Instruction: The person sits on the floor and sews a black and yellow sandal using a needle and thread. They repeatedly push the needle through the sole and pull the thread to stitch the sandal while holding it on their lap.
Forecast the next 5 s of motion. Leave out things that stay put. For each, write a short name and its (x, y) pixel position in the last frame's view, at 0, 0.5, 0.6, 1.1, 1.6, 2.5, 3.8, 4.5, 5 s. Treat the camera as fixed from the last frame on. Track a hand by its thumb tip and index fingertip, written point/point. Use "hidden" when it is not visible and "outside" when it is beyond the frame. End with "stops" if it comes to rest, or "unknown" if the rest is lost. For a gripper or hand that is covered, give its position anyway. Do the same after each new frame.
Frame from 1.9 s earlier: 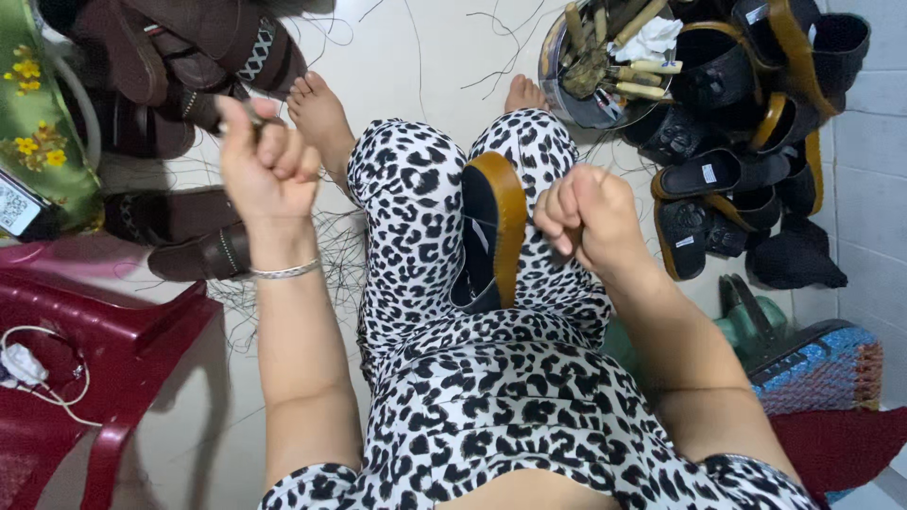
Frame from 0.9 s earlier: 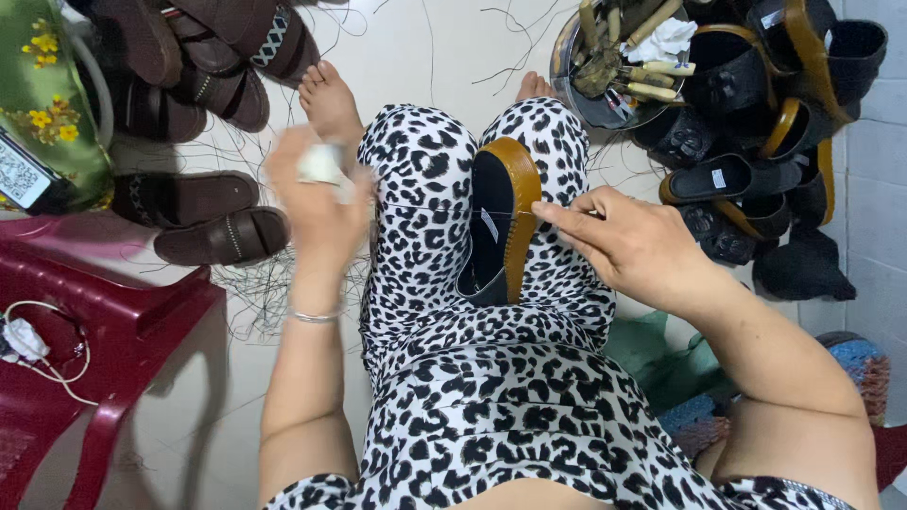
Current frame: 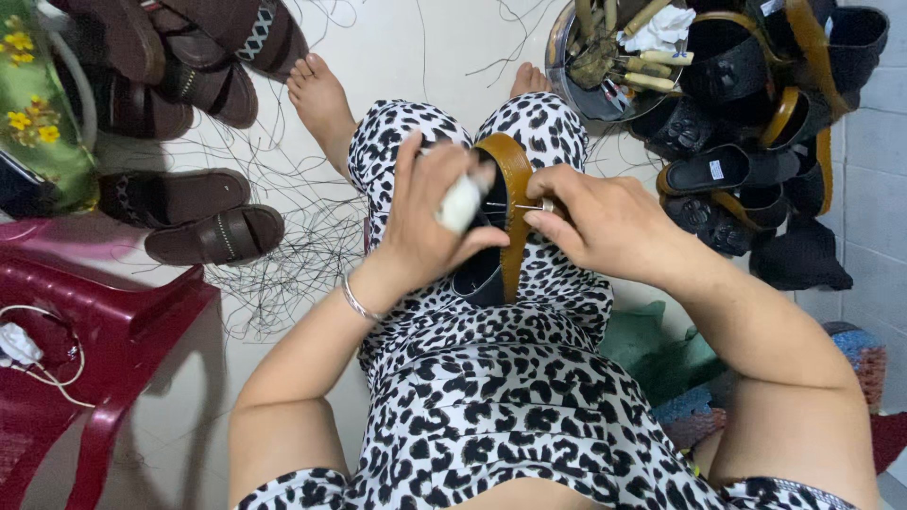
black sandal with yellow sole: (499, 220) (502, 220) (508, 220) (507, 222) (505, 218) (507, 220) (506, 236) (512, 234) (505, 231)
wooden-handled stitching awl: (556, 207) (561, 214) (563, 213) (573, 212) (584, 211) hidden hidden (708, 155) (577, 244)
black sewing thread: (466, 210) (495, 210) (495, 210) (496, 211) hidden hidden hidden hidden hidden
left hand: (517, 240)/(491, 161) (485, 210)/(491, 184) (498, 225)/(503, 194) (476, 195)/(479, 174) (511, 227)/(497, 228) (509, 225)/(506, 212) (481, 231)/(499, 194) (528, 200)/(516, 222) (445, 217)/(474, 208)
right hand: (535, 218)/(535, 187) (542, 219)/(534, 182) (543, 221)/(531, 192) (653, 206)/(642, 178) (569, 222)/(539, 209) (542, 223)/(537, 200) (547, 212)/(540, 206) (698, 123)/(704, 107) (558, 244)/(539, 220)

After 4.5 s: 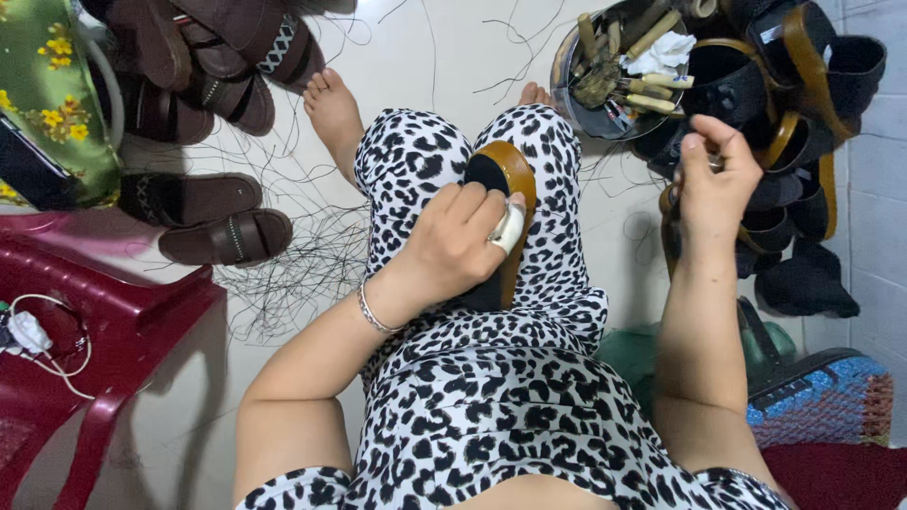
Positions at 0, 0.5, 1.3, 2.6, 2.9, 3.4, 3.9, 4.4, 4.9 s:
wooden-handled stitching awl: (697, 167) (567, 244) (587, 225) (542, 204) (544, 207) (575, 212) (599, 238) (591, 244) (524, 260)
black sewing thread: hidden hidden hidden hidden hidden hidden (541, 207) (536, 215) (483, 241)
left hand: (517, 196)/(505, 216) (437, 206)/(465, 200) (530, 243)/(512, 190) (511, 230)/(487, 154) (502, 260)/(501, 241) (501, 225)/(502, 211) (495, 206)/(462, 223) (493, 199)/(461, 225) (468, 230)/(497, 209)
right hand: (687, 136)/(692, 121) (548, 243)/(531, 221) (539, 210)/(533, 198) (521, 212)/(529, 198) (532, 214)/(546, 209) (583, 227)/(543, 197) (601, 193)/(602, 227) (559, 222)/(552, 241) (496, 247)/(483, 246)

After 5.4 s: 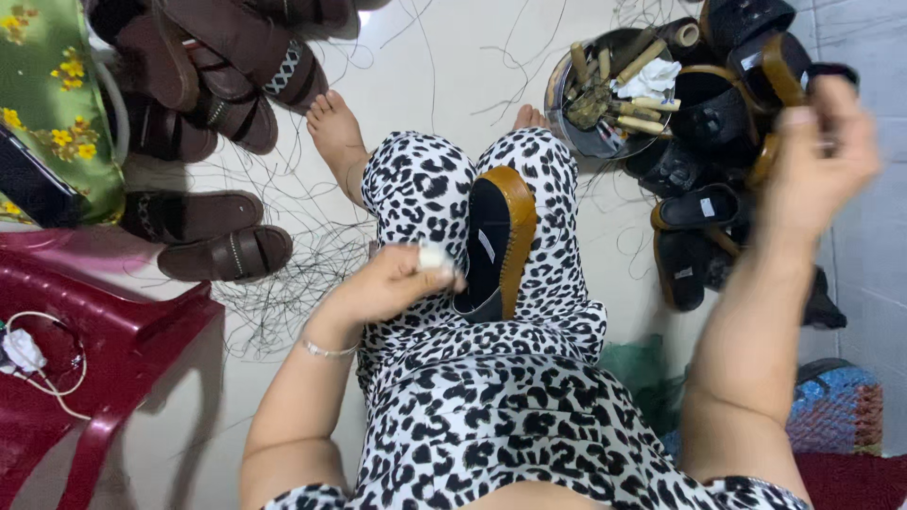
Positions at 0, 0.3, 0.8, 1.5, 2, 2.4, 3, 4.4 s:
wooden-handled stitching awl: (825, 142) (562, 243) (585, 204) (574, 221) (579, 213) (580, 210) (542, 205) (557, 222)
black sewing thread: (489, 227) (486, 219) (478, 201) (437, 224) hidden hidden hidden hidden
left hand: (447, 273)/(453, 283) (383, 166)/(435, 122) (376, 114)/(413, 123) (307, 176)/(283, 176) (519, 236)/(494, 165) (520, 235)/(497, 164) (521, 232)/(496, 164) (498, 248)/(496, 240)
right hand: (781, 115)/(800, 89) (537, 251)/(515, 217) (580, 160)/(568, 197) (564, 234)/(539, 214) (579, 237)/(537, 204) (583, 228)/(541, 210) (531, 210)/(546, 200) (541, 226)/(539, 219)

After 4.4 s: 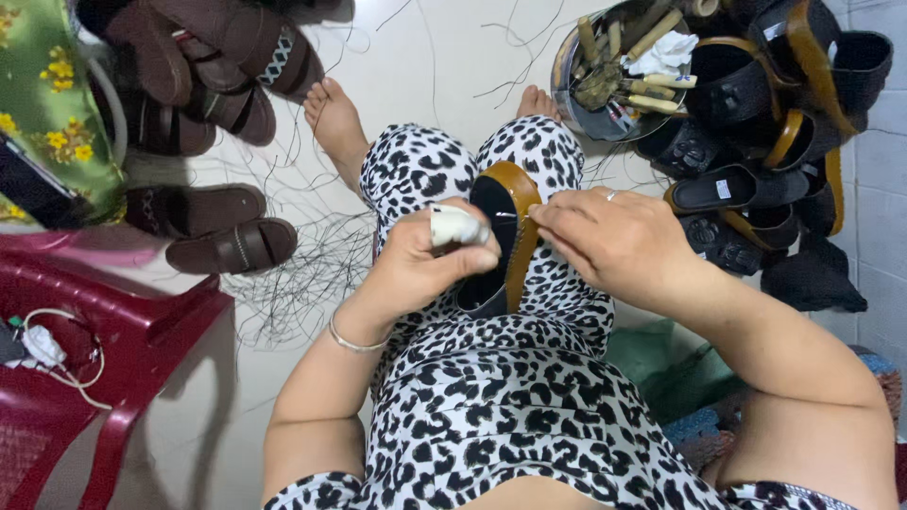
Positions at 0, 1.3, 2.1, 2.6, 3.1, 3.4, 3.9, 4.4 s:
wooden-handled stitching awl: (558, 224) (628, 220) (855, 78) (577, 230) (604, 193) (594, 208) (543, 251) (549, 243)
black sewing thread: hidden (486, 218) (491, 215) (489, 208) (485, 200) (471, 221) (437, 235) (414, 244)
left hand: (495, 254)/(492, 246) (474, 215)/(476, 187) (456, 231)/(463, 229) (343, 140)/(404, 115) (412, 140)/(431, 134) (349, 185)/(374, 196) (472, 259)/(441, 225) (315, 266)/(302, 273)
right hand: (542, 228)/(539, 220) (593, 239)/(573, 214) (823, 52)/(819, 54) (546, 233)/(532, 220) (595, 149)/(579, 190) (524, 217)/(522, 190) (506, 245)/(504, 192) (519, 247)/(532, 187)

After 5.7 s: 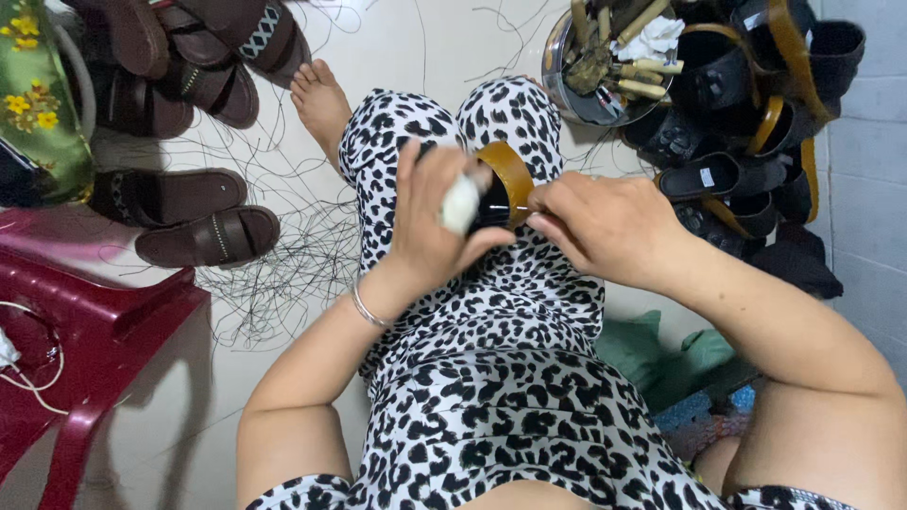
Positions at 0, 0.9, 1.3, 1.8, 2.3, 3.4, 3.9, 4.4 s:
wooden-handled stitching awl: (553, 211) (618, 219) (612, 226) (605, 236) (598, 245) (560, 248) (596, 209) (611, 208)
black sewing thread: hidden (556, 211) (552, 216) (547, 221) (542, 227) hidden (479, 211) (480, 218)
left hand: (518, 235)/(488, 172) (507, 221)/(504, 197) (491, 212)/(475, 229) (465, 196)/(451, 233) (459, 210)/(456, 244) (346, 179)/(401, 167) (303, 122)/(335, 128) (218, 176)/(234, 186)
right hand: (534, 220)/(538, 204) (635, 241)/(592, 217) (618, 233)/(618, 264) (591, 225)/(586, 265) (558, 239)/(550, 255) (538, 246)/(532, 230) (602, 150)/(585, 199) (596, 232)/(574, 174)

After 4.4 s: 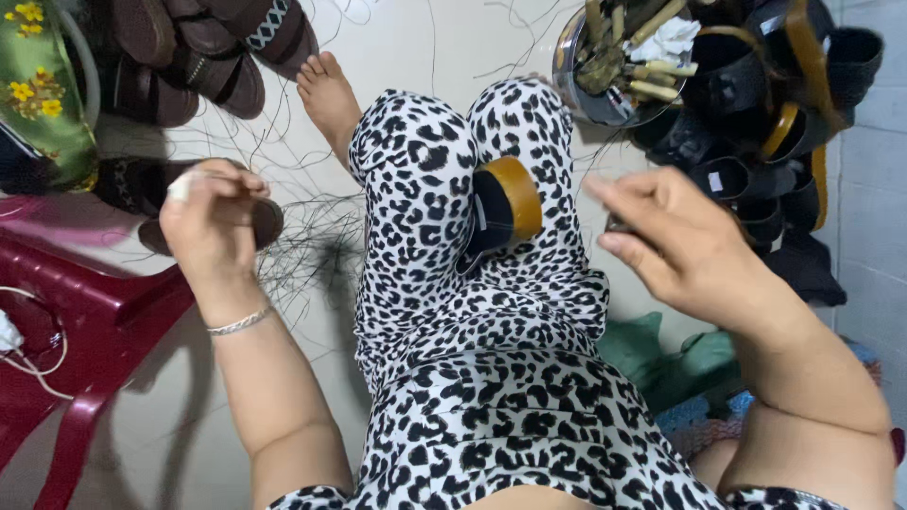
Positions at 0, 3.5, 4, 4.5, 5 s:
wooden-handled stitching awl: (618, 222) (605, 229) (605, 229) (577, 241) (559, 222)
left hand: (224, 175)/(240, 186) (530, 250)/(509, 163) (528, 251)/(507, 164) (504, 251)/(490, 239) (500, 237)/(503, 224)

